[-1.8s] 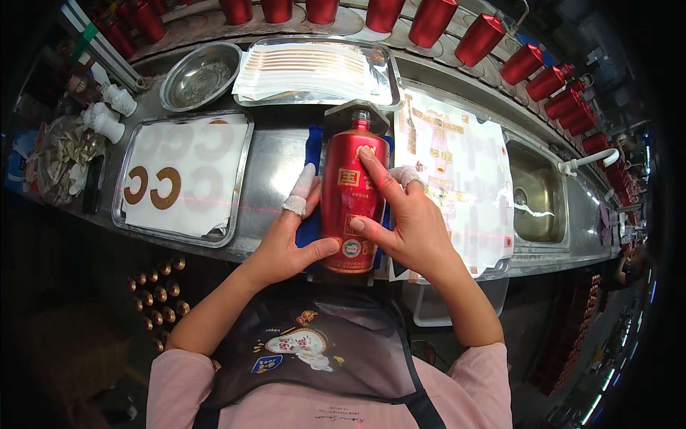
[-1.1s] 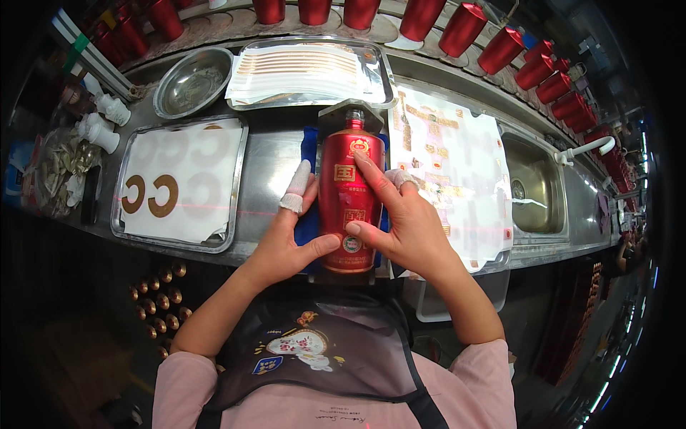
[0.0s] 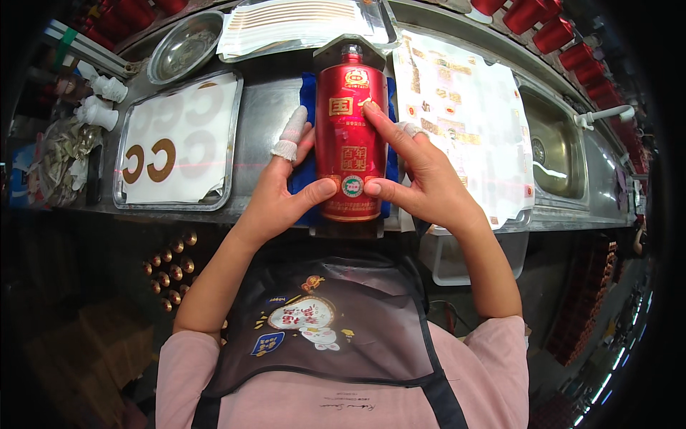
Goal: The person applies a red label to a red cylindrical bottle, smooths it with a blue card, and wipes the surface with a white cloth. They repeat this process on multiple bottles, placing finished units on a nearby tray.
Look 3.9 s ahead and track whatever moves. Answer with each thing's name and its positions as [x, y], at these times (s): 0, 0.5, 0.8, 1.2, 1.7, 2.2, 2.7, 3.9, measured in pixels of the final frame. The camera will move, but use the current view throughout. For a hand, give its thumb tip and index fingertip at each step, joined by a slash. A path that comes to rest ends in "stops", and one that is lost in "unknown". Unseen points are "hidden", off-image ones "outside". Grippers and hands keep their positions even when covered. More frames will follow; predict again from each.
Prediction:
dark blue scraper card: hidden hidden hidden hidden [413, 212] [419, 212] hidden [441, 192]
left hand: [336, 185]/[300, 112] [337, 196]/[295, 116] [348, 199]/[340, 127] [347, 198]/[339, 127] [349, 196]/[338, 124] [355, 190]/[341, 117] [336, 198]/[328, 127] [337, 199]/[304, 116]
right hand: [366, 189]/[365, 115] [368, 182]/[369, 112] [362, 191]/[363, 120] [359, 179]/[362, 111] [357, 163]/[360, 94] [364, 169]/[369, 95] [375, 196]/[366, 141] [436, 131]/[429, 104]

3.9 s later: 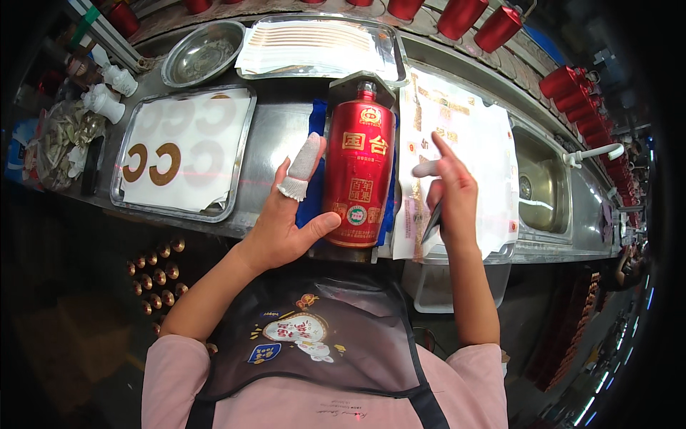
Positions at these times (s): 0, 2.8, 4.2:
dark blue scraper card: [433, 222] [377, 232] [383, 195]
left hand: [340, 222]/[317, 140] [323, 256]/[302, 156] [348, 241]/[321, 152]
right hand: [434, 166]/[430, 140] [364, 238]/[366, 220] [372, 194]/[387, 184]

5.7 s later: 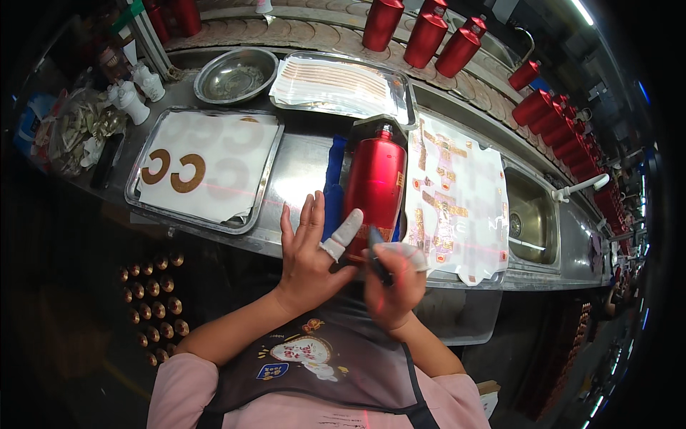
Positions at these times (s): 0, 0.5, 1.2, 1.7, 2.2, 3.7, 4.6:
dark blue scraper card: [378, 255] [402, 244] [391, 239] [406, 206] [418, 160] [399, 247] [394, 245]
left hand: [353, 261]/[357, 213] [342, 269]/[318, 198] [359, 281]/[356, 233] [372, 264]/[379, 213] [359, 271]/[348, 191] [364, 247]/[371, 210] [375, 261]/[374, 195]
right hand: [371, 252]/[380, 247] [387, 245]/[403, 238] [384, 239]/[395, 228] [392, 207]/[407, 197] [403, 164]/[411, 162] [388, 239]/[397, 237] [384, 230]/[394, 220]

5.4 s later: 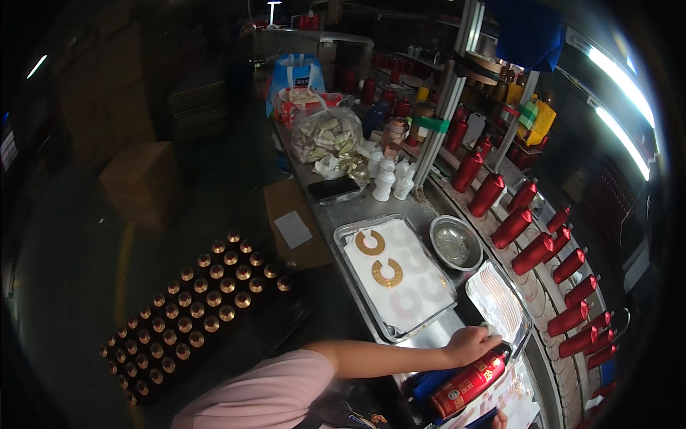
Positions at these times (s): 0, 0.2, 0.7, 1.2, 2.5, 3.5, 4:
red bottle with gold lettering: [469, 384] [471, 387] [401, 368] [250, 294] hidden hidden hidden
dark blue scraper card: [482, 419] [472, 422] outside hidden hidden outside outside
left hand: [500, 338]/[484, 345] [514, 349]/[497, 349] [419, 305]/[413, 304] [255, 294]/[252, 288] [280, 300]/[280, 299] [533, 180]/[519, 156] [546, 201]/[536, 195]
right hand: [496, 415]/[493, 411] [442, 419]/[480, 405] [388, 422]/[438, 382] [471, 385]/[502, 343] [505, 428]/[527, 405] [477, 422]/[497, 414] [479, 413]/[496, 407]

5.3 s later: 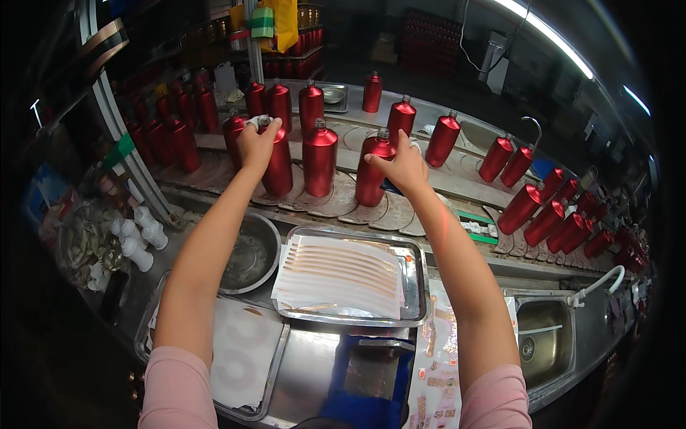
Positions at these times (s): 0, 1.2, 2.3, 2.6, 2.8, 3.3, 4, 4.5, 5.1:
dark blue scraper card: [391, 186] [455, 204] hidden hidden hidden hidden hidden hidden outside
plain red bottle: [237, 142] [305, 157] [290, 422] [277, 421] [263, 426] [238, 405] stops
gold C-shaped decal: [182, 362] [182, 362] [182, 362] [182, 362] [182, 362] [182, 362] [154, 319] [146, 352] [138, 416]
left hand: [277, 120]/[268, 123] [310, 125]/[296, 126] [306, 408]/[319, 385] outside/[267, 375] outside/[252, 385] [156, 360]/[138, 338] [151, 310]/[137, 299] [126, 293]/[126, 292] [109, 393]/[101, 364]
right hand: [370, 161]/[405, 132] [439, 176]/[467, 151] [320, 427]/[333, 371] outside/[291, 390] outside/[284, 396] outside/[323, 390] [329, 419]/[332, 389] outside/[318, 421] outside

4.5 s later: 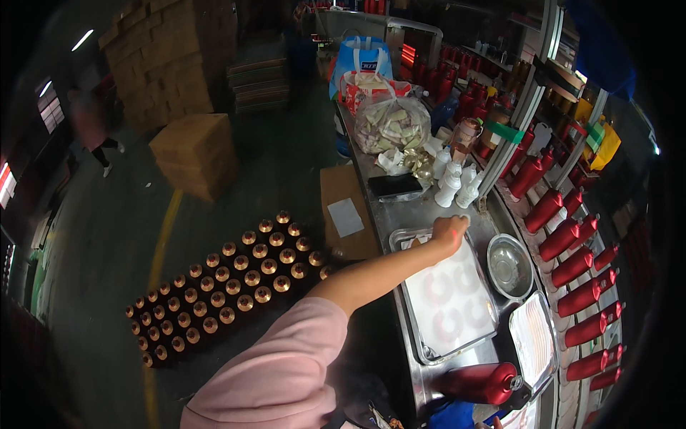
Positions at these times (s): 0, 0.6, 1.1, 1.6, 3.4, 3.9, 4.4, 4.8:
dark blue scraper card: hidden [407, 415] outside outside [491, 417] [491, 415] [495, 412] [499, 406]
plain red bottle: [482, 383] [482, 383] [482, 383] [482, 383] [497, 373] [499, 371] [500, 370] [502, 366]
gold C-shaped decal: [453, 290] [449, 349] [457, 383] [460, 404] [502, 379] [503, 378] [504, 376] [507, 372]
left hand: [460, 230]/[459, 229] [458, 326]/[472, 304] [461, 366]/[481, 336] [461, 389]/[480, 365] [503, 375]/[517, 353] [505, 376]/[517, 352] [507, 373]/[517, 350] [510, 368]/[520, 347]
right hand: outside/[494, 417] [434, 381]/[434, 362] [464, 402]/[459, 387] [462, 422]/[483, 412] [517, 388]/[543, 373] [516, 386]/[542, 371] [519, 383]/[545, 368] [520, 380]/[543, 365]

